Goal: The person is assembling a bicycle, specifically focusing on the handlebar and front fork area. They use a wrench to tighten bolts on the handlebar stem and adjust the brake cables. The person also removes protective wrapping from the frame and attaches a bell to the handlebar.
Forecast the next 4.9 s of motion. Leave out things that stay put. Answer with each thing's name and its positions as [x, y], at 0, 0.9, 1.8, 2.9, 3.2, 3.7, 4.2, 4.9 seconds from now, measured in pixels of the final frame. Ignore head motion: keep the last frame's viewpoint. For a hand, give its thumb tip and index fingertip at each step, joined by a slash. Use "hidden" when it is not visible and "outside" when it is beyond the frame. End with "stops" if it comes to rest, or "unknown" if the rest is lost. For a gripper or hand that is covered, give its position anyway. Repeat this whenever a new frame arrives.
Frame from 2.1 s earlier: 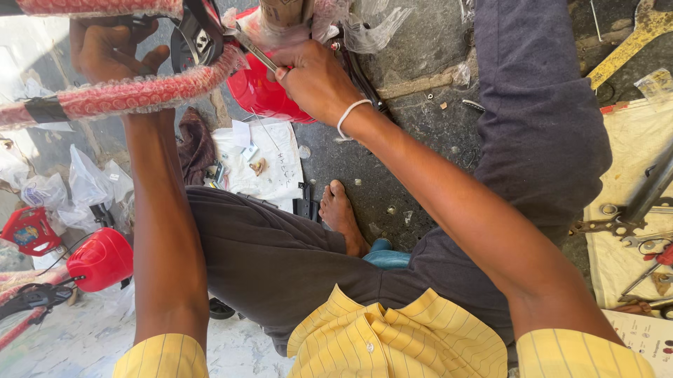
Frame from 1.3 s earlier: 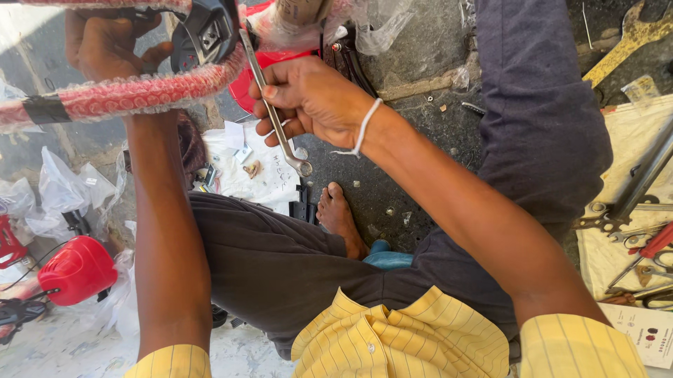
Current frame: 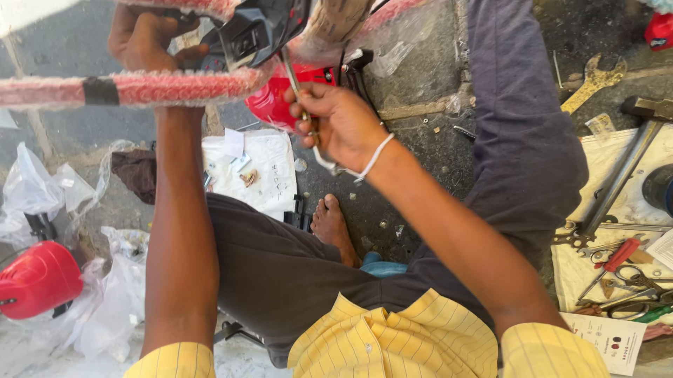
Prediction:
silver ring spanner: [304, 110] [309, 93] [329, 84] [329, 96] [312, 113] [329, 83] [326, 108] [309, 113]
wrapped red bicycle frame with fork and black mudguard: [294, 31] outside outside outside outside outside outside outside
left hand: [163, 24]/[164, 5] [152, 9]/outside [159, 23]/[163, 26] [189, 21]/[189, 27] [190, 20]/[187, 24] [192, 20]/[189, 22] [197, 21]/[194, 22] [198, 21]/[195, 20]
right hand: [303, 93]/[289, 97] [305, 67]/[297, 81] [311, 69]/[313, 91] [311, 68]/[307, 91] [306, 80]/[294, 95] [311, 59]/[311, 74] [319, 76]/[313, 96] [304, 76]/[296, 97]

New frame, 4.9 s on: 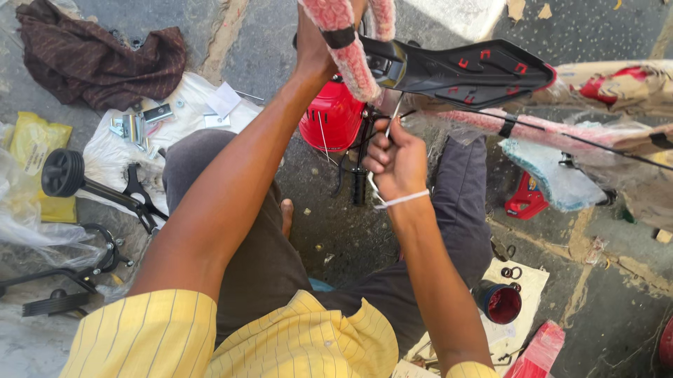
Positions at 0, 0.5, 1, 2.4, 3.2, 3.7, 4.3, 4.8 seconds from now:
silver ring spanner: [385, 139] [407, 135] [401, 136] [402, 139] [391, 137] [405, 134] [390, 135] [408, 132]
right hand: [401, 113]/[387, 122] [411, 112]/[394, 124] [410, 119]/[395, 127] [414, 126]/[402, 140] [404, 114]/[392, 124] [411, 110]/[401, 124] [405, 112]/[393, 125] [413, 108]/[399, 123]

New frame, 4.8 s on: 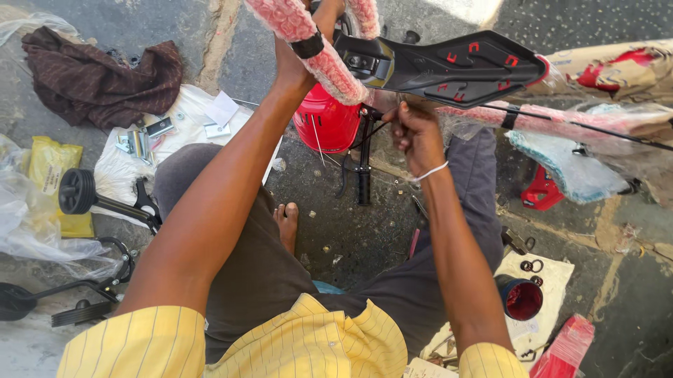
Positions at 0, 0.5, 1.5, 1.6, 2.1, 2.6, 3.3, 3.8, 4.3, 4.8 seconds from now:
silver ring spanner: [401, 128] [393, 129] [389, 129] [395, 124] [386, 129] [390, 129] [368, 126] [400, 122] [378, 128] [401, 118]
wrapped red bicycle frame with fork and black mudguard: [507, 84] [523, 76] [513, 78] [515, 79] [512, 74] [515, 78] [508, 71] [508, 86] [501, 74] [507, 88]
left hand: [338, 13]/[337, 2] [338, 9]/[338, 3] outside/[348, 1] outside outside outside [342, 20]/[345, 1] [335, 9]/outside [332, 22]/[340, 7] [337, 7]/[344, 7]
right hand: [403, 103]/[390, 120] [403, 101]/[391, 119] [400, 106]/[386, 124] [399, 105]/[385, 124] [394, 110]/[383, 117] [398, 107]/[385, 123] [391, 94]/[377, 102] [399, 102]/[387, 121] [390, 110]/[377, 114] [401, 102]/[391, 113]

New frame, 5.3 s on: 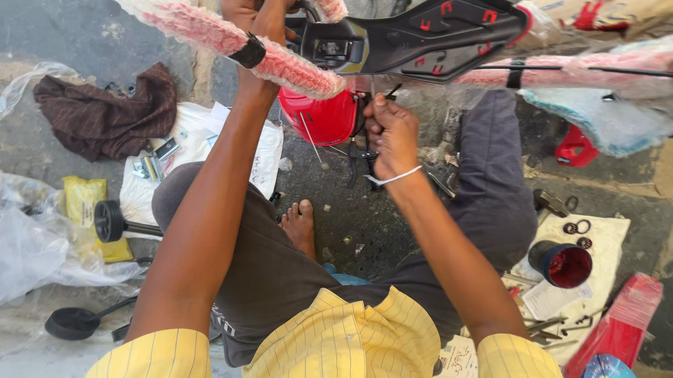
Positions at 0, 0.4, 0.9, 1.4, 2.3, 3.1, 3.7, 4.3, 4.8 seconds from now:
silver ring spanner: [373, 121] [367, 131] [368, 125] [369, 126] [365, 126] [368, 125] [362, 134] [380, 119] [364, 127]
wrapped red bicycle frame with fork and black mudguard: [494, 50] [488, 47] [481, 50] [485, 48] [477, 49] [484, 55] [480, 53] [476, 54] [495, 50]
left hand: [280, 7]/outside [289, 19]/outside [287, 5]/outside [292, 13]/[285, 6] [289, 6]/[286, 3] [291, 11]/[290, 9] [292, 10]/[290, 8] [292, 10]/[292, 5] [296, 15]/[295, 10]
right hand: [376, 93]/[367, 114] [370, 102]/[359, 118] [370, 98]/[357, 121] [372, 100]/[358, 121] [371, 109]/[360, 119] [371, 106]/[363, 119] [370, 105]/[361, 116] [379, 94]/[374, 113] [374, 101]/[363, 127]

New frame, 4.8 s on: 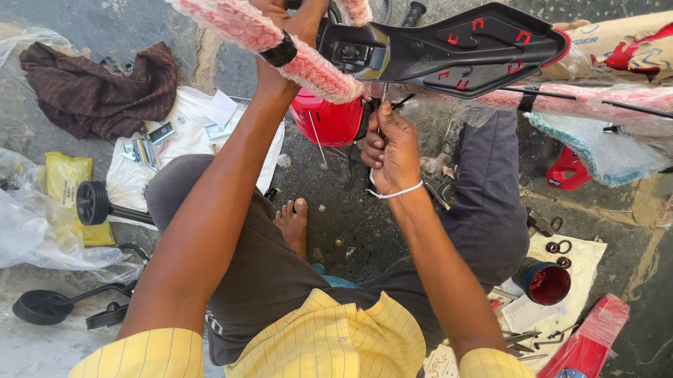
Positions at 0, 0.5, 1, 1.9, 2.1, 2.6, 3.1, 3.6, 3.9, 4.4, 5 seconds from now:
silver ring spanner: [379, 128] [382, 130] [379, 131] [372, 146] [366, 144] [372, 141] [373, 143] [371, 143] [373, 141] [373, 142] [395, 202]
wrapped red bicycle frame with fork and black mudguard: [524, 65] [522, 63] [518, 65] [522, 82] [524, 80] [528, 94] [527, 91] [520, 90] [522, 91] [520, 93] [566, 45]
left hand: [323, 5]/outside [326, 8]/[326, 3] [324, 9]/[325, 3] outside outside [312, 1]/outside [317, 4]/outside [313, 1]/outside [312, 6]/outside [316, 2]/outside outside
right hand: [392, 103]/[378, 128] [392, 95]/[373, 120] [394, 104]/[380, 120] [384, 99]/[372, 122] [384, 102]/[370, 123] [387, 103]/[373, 126] [389, 103]/[375, 126] [386, 103]/[372, 124] [387, 103]/[373, 126] [386, 105]/[373, 128] [409, 163]/[395, 184]

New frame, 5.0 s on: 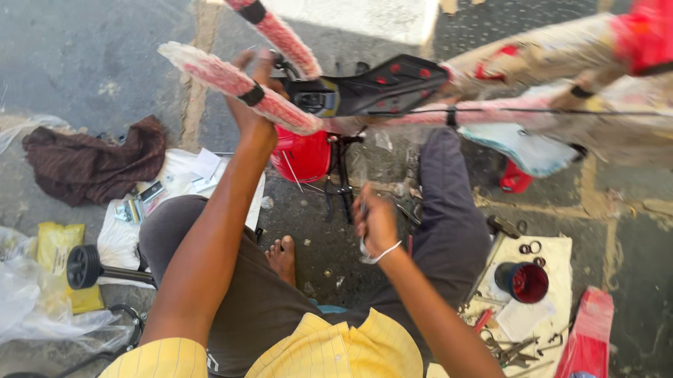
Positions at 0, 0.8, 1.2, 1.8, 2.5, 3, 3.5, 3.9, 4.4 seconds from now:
silver ring spanner: [364, 223] [426, 323] hidden hidden hidden hidden hidden hidden hidden
wrapped red bicycle frame with fork and black mudguard: [473, 84] [529, 81] [525, 78] [501, 86] [496, 80] [496, 80] [463, 96] [446, 104] [459, 92]
large yellow flat spanner: hidden [447, 217] [447, 217] [447, 217] [447, 217] [447, 217] [447, 217] [451, 227] [504, 170]
left hand: [265, 59]/[254, 56] [215, 55]/[198, 37] [251, 112]/[245, 81] [297, 123]/[292, 103] [175, 100]/[182, 85] [250, 115]/[254, 118] unknown
right hand: [371, 187]/[361, 207] [420, 326]/[429, 327] [587, 324]/[589, 323] [328, 124]/[330, 115] [510, 116]/[532, 114] [570, 136]/[592, 124] [426, 280]/[430, 279] [400, 220]/[406, 217] [493, 241]/[493, 217]

